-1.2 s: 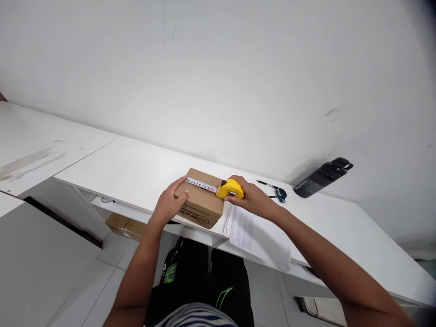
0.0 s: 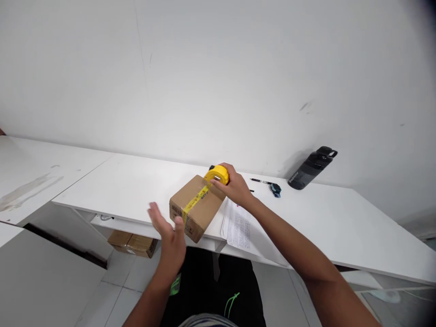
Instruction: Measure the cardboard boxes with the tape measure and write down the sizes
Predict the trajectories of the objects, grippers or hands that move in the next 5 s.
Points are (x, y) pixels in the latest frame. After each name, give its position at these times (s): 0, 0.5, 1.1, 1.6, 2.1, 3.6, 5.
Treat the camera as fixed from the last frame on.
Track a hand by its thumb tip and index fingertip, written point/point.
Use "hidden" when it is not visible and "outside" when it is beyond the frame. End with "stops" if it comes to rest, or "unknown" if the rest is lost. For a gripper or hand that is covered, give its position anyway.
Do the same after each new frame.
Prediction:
small cardboard box with yellow tape: (196, 208) (197, 215) (200, 204) (199, 204) (197, 212) (189, 209) (197, 191)
yellow tape measure: (217, 175) (196, 186) (230, 211) (232, 206) (221, 191) (224, 202) (245, 245)
left hand: (180, 214)/(159, 201) (183, 196)/(180, 192) (182, 195)/(179, 191) (182, 197)/(179, 192) (169, 200)/(168, 193) (171, 206)/(166, 191) (254, 256)/(249, 239)
right hand: (212, 181)/(216, 168) (193, 192)/(193, 179) (224, 218)/(225, 200) (228, 213)/(232, 197) (216, 191)/(221, 183) (222, 211)/(218, 196) (267, 221)/(253, 211)

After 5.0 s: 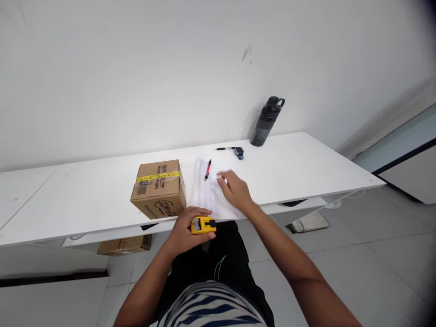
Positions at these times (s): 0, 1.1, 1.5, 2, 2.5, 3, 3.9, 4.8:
yellow tape measure: (203, 225) (208, 197) (209, 197) (209, 197) (209, 197) (209, 197) (209, 199) (168, 206)
red pen: (208, 170) (233, 171) (229, 170) (230, 169) (231, 170) (232, 169) (231, 170) (219, 177)
left hand: (211, 234)/(207, 218) (217, 202)/(212, 198) (218, 203)/(213, 198) (218, 203)/(213, 198) (218, 202)/(213, 198) (218, 203)/(212, 198) (218, 205)/(211, 201) (133, 241)/(145, 198)
right hand: (220, 196)/(210, 188) (218, 167)/(216, 173) (216, 169)/(221, 177) (218, 169)/(224, 177) (218, 168)/(225, 176) (219, 168)/(224, 176) (220, 168)/(222, 176) (164, 222)/(160, 199)

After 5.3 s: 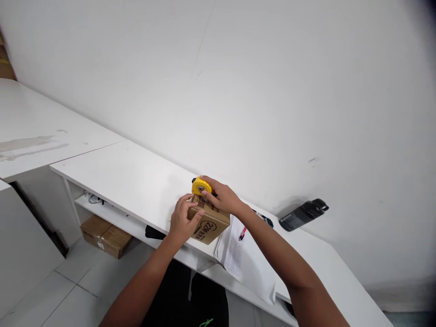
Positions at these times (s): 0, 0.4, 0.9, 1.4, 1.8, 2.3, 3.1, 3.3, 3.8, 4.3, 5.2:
small cardboard box with yellow tape: (210, 221) (209, 221) (208, 221) (209, 219) (209, 213) (208, 214) (204, 230) (204, 231) (204, 223) (205, 223) (206, 215)
yellow tape measure: (201, 187) (206, 188) (212, 190) (228, 198) (253, 213) (251, 207) (214, 190) (214, 194) (240, 234) (243, 240) (247, 205)
left hand: (199, 210)/(196, 205) (198, 205)/(197, 206) (198, 205)/(197, 205) (201, 201)/(200, 203) (201, 200)/(201, 202) (202, 201)/(201, 201) (196, 205)/(199, 197) (196, 208)/(200, 200) (196, 208)/(200, 200) (196, 208)/(199, 200) (191, 203)/(190, 199)
right hand: (204, 193)/(200, 178) (208, 197)/(200, 178) (216, 199)/(204, 181) (231, 208)/(221, 188) (256, 222)/(245, 202) (252, 216)/(245, 196) (213, 194)/(213, 179) (212, 200)/(211, 186) (239, 243)/(235, 220) (242, 246)/(241, 224) (249, 207)/(250, 197)

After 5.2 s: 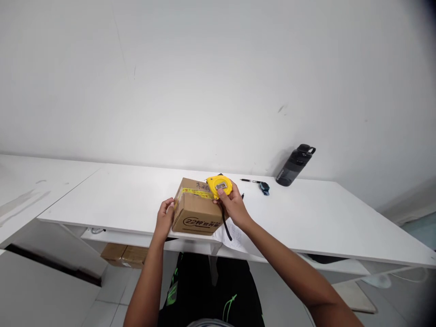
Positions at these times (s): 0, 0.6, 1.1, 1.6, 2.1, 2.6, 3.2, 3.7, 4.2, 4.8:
yellow tape measure: (219, 186) (179, 188) (199, 192) (171, 191) (178, 192) (213, 197) (232, 196) (231, 195) (231, 194) (239, 190)
right hand: (218, 188)/(222, 176) (180, 196)/(177, 182) (200, 200)/(195, 190) (175, 197)/(165, 182) (182, 198)/(173, 190) (215, 203)/(208, 195) (236, 204)/(227, 190) (231, 204)/(224, 180) (228, 203)/(227, 176) (235, 198)/(242, 172)

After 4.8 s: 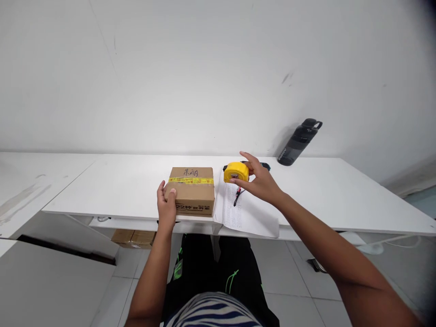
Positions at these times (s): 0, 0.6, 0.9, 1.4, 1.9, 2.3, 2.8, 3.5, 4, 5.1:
small cardboard box with yellow tape: (191, 191) (193, 190) (195, 192) (192, 177) (194, 171) stops
yellow tape measure: (236, 173) (223, 168) (193, 174) (194, 152) stops
red pen: (238, 192) (238, 192) (238, 192) (240, 185) (234, 179) (257, 177) (255, 176) (256, 176) (257, 176) (246, 180)
left hand: (171, 189)/(164, 182) (177, 188)/(171, 183) (177, 190)/(172, 181) (180, 173)/(181, 169) (237, 205)/(236, 192) (235, 202)/(233, 190) (235, 202)/(233, 190) (235, 202)/(232, 190) (235, 203)/(232, 190) (220, 190)/(221, 179)
right hand: (232, 181)/(239, 154) (220, 167)/(223, 156) (194, 166)/(202, 157) (252, 184)/(241, 179) (242, 181)/(241, 180) (244, 172)/(240, 181) (241, 177)/(246, 184) (242, 176)/(244, 184) (242, 176)/(246, 184) (242, 178)/(241, 182)

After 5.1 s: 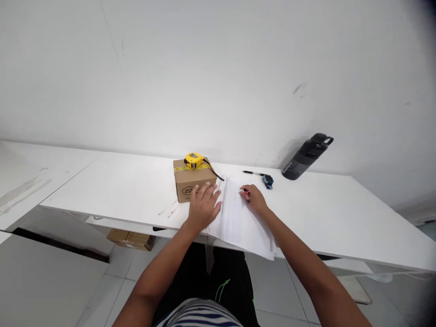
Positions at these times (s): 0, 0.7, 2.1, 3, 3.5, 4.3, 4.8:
small cardboard box with yellow tape: (193, 180) (196, 192) (195, 193) (195, 196) (190, 203) (192, 206) (191, 200)
yellow tape measure: (193, 161) (191, 171) (211, 182) (209, 164) (180, 172) (187, 179) (212, 192)
red pen: (246, 194) (223, 217) stops
left hand: (218, 202)/(220, 190) (190, 203)/(193, 188) (175, 191)/(171, 176) (183, 201)/(165, 189) (172, 190)/(170, 190) (173, 192)/(171, 190) (178, 192)/(182, 177)
right hand: (243, 190)/(241, 193) (182, 175)/(192, 168) (208, 193)/(209, 180) (201, 173)/(209, 162) (174, 178)/(183, 170) (182, 187)/(190, 177) (205, 202)/(213, 190)

